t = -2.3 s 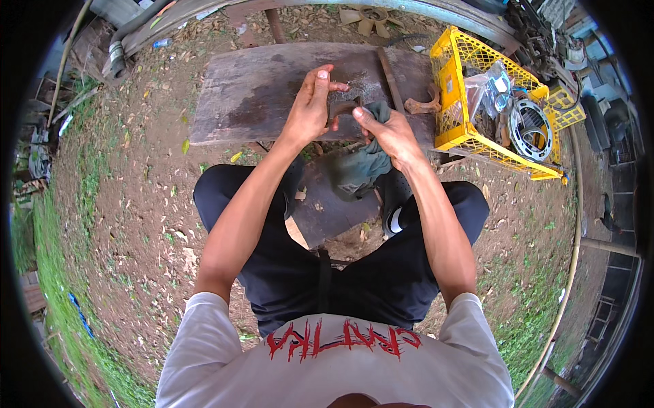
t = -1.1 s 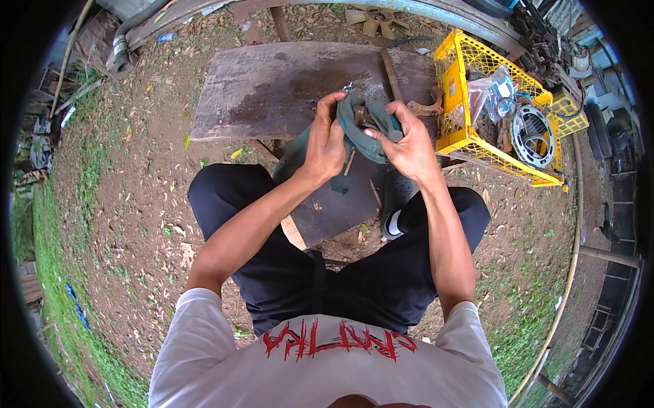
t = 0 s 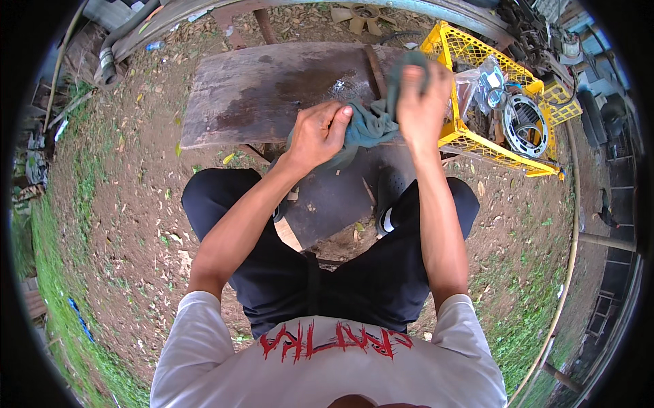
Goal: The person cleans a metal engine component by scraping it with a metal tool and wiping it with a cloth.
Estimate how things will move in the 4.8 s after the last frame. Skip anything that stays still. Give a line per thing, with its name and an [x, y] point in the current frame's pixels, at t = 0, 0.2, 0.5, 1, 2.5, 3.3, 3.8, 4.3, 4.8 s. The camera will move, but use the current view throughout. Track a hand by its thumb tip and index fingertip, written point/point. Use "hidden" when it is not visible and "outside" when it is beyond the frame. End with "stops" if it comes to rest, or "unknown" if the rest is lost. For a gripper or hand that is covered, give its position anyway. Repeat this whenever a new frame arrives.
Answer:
dark green cloth rag: [370, 122] [368, 121] [345, 138] [348, 135] [359, 131] [353, 132] [349, 126] [307, 141] [304, 152]
curved metal bearing cap: hidden hidden [346, 104] [336, 101] [366, 97] [352, 97] [330, 100] [291, 79] [303, 77]
left hand: [345, 107]/[348, 110] [336, 101]/[340, 84] [333, 110]/[344, 94] [356, 103]/[348, 91] [356, 117]/[349, 106] [309, 72]/[346, 82] [297, 67]/[330, 82] [271, 60]/[291, 70] [257, 64]/[290, 58]
right hand: [412, 66]/[421, 60] [411, 77]/[408, 73] [360, 98]/[361, 113] [378, 84]/[370, 112] [394, 83]/[372, 89] [368, 105]/[374, 86] [400, 97]/[386, 85] [330, 163]/[327, 143] [334, 176]/[324, 160]

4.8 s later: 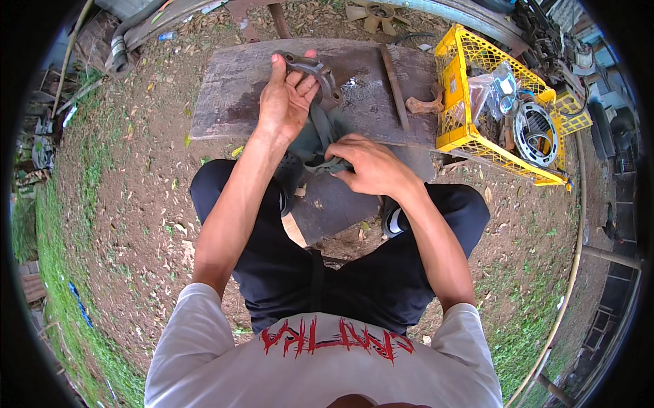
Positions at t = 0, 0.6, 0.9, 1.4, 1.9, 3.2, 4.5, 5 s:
dark green cloth rag: [315, 148] [378, 165] [369, 164] [355, 173] [363, 164] [384, 164] [360, 172] [352, 174]
curved metal bearing cap: [317, 73] [326, 112] [348, 130] [345, 139] [336, 131] [360, 121] [328, 114] [336, 108]
left hand: [271, 58]/[304, 53] [306, 70]/[346, 81] [348, 87]/[370, 114] [346, 94]/[362, 115] [343, 89]/[358, 113] [345, 92]/[342, 118] [311, 80]/[307, 109] [318, 74]/[317, 103]
right hand: [343, 173]/[334, 157] [422, 90]/[404, 115] [385, 99]/[389, 105] [361, 117]/[357, 109] [386, 111]/[377, 85] [385, 117]/[385, 109] [374, 140]/[358, 121] [371, 128]/[356, 109]

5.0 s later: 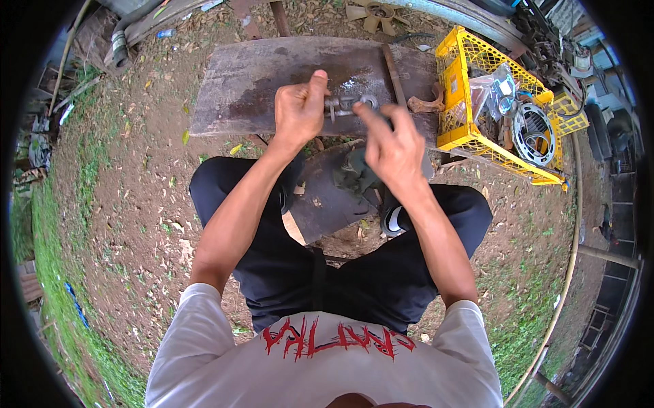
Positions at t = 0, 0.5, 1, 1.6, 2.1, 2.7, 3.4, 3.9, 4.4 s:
dark green cloth rag: [356, 171] [347, 161] [364, 151] [365, 169] [370, 160] [354, 155] [354, 162] [358, 154] [351, 136]
curved metal bearing cap: [340, 105] [346, 111] [364, 111] [341, 111] [354, 121] [349, 109] [353, 109] [357, 109] [350, 96]
left hand: [324, 71]/[321, 100] [328, 75]/[341, 117] [353, 90]/[346, 117] [326, 78]/[342, 111] [344, 84]/[347, 127] [339, 75]/[335, 117] [367, 102]/[337, 132] [368, 90]/[362, 107] [341, 73]/[344, 100]
right hand: [375, 126]/[361, 107] [359, 105]/[353, 94] [394, 78]/[374, 89] [350, 114]/[361, 120] [404, 85]/[407, 91] [366, 104]/[366, 98] [356, 101]/[359, 97] [395, 85]/[385, 96] [372, 92]/[388, 84]

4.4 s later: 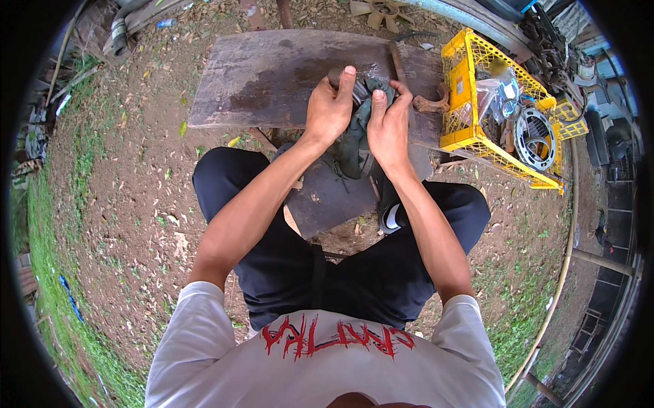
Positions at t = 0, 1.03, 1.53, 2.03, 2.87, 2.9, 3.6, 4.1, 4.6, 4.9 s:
dark green cloth rag: [357, 133] [373, 133] [365, 151] [401, 140] [365, 146] [366, 147] [376, 149] [381, 142] [366, 138] [385, 128]
curved metal bearing cap: [358, 92] [357, 101] [378, 90] [360, 97] [370, 110] [371, 105] [367, 106] [356, 109] [349, 102] [350, 101]
left hand: [349, 69]/[351, 96] [345, 71]/[354, 96] [375, 94]/[372, 88] [351, 87]/[359, 100] [362, 93]/[355, 103] [362, 94]/[355, 103] [341, 75]/[372, 112] [351, 94]/[364, 110] [346, 89]/[358, 101] [342, 91]/[357, 103]
right hand: [381, 89]/[397, 82] [392, 94]/[397, 72] [396, 93]/[392, 93] [438, 89]/[419, 73] [398, 82]/[392, 85] [385, 84]/[382, 87] [399, 82]/[401, 97] [410, 79]/[402, 78] [376, 106]/[383, 93] [441, 82]/[448, 80]

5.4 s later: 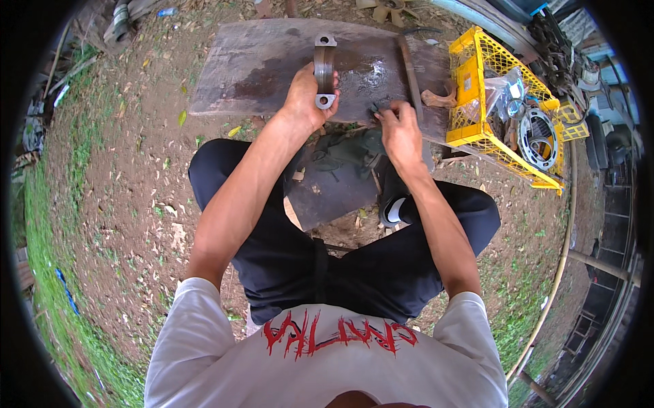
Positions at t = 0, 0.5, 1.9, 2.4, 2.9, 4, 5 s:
dark green cloth rag: [353, 146] [351, 161] [334, 154] [357, 116] [329, 105] [372, 147] [361, 99]
curved metal bearing cap: [324, 70] [325, 82] [353, 165] [280, 80] [276, 76] [336, 95] [369, 108]
left hand: [318, 65]/[334, 72] [317, 74]/[335, 83] [345, 151]/[356, 165] [271, 74]/[296, 79] [268, 70]/[292, 74] [325, 82]/[342, 96] [352, 98]/[363, 100]
right hand: [383, 119]/[385, 115] [373, 147]/[384, 148] [358, 167]/[362, 163] [407, 37]/[420, 26] [325, 61]/[330, 35] [399, 102]/[397, 99] [372, 123]/[372, 104]

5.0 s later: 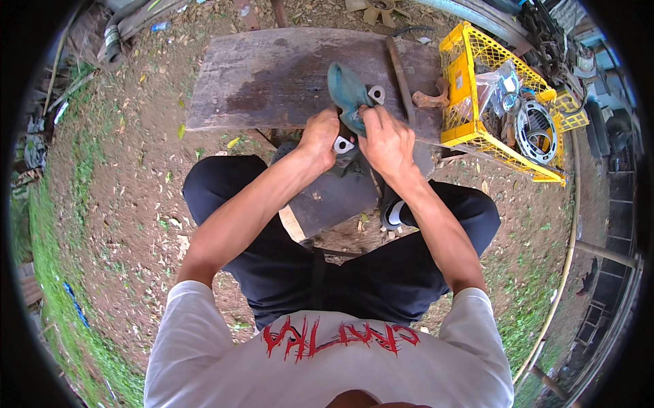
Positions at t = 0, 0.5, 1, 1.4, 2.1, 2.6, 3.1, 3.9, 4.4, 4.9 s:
dark green cloth rag: [350, 107] [340, 110] [332, 146] [369, 104] [344, 119] [349, 102] [382, 106] [408, 116] [373, 131] [371, 124]
curved metal bearing cap: [360, 115] [353, 92] [339, 87] [335, 96] [340, 85] [350, 84] [343, 102] [354, 105] [359, 112] [348, 124]
left hand: [342, 106]/[354, 107] [334, 82]/[343, 81] [330, 68]/[339, 79] [334, 77]/[350, 76] [319, 76]/[339, 80] [335, 72]/[351, 77] [332, 82]/[350, 97] [349, 77]/[361, 101] [358, 83]/[363, 116] [343, 80]/[356, 123]
right hand: [363, 129]/[361, 111] [355, 118]/[347, 101] [335, 148]/[334, 135] [393, 101]/[386, 81] [338, 113]/[352, 104] [363, 92]/[367, 76] [406, 78]/[420, 65] [467, 87]/[456, 79] [397, 64]/[383, 71] [403, 60]/[393, 67]

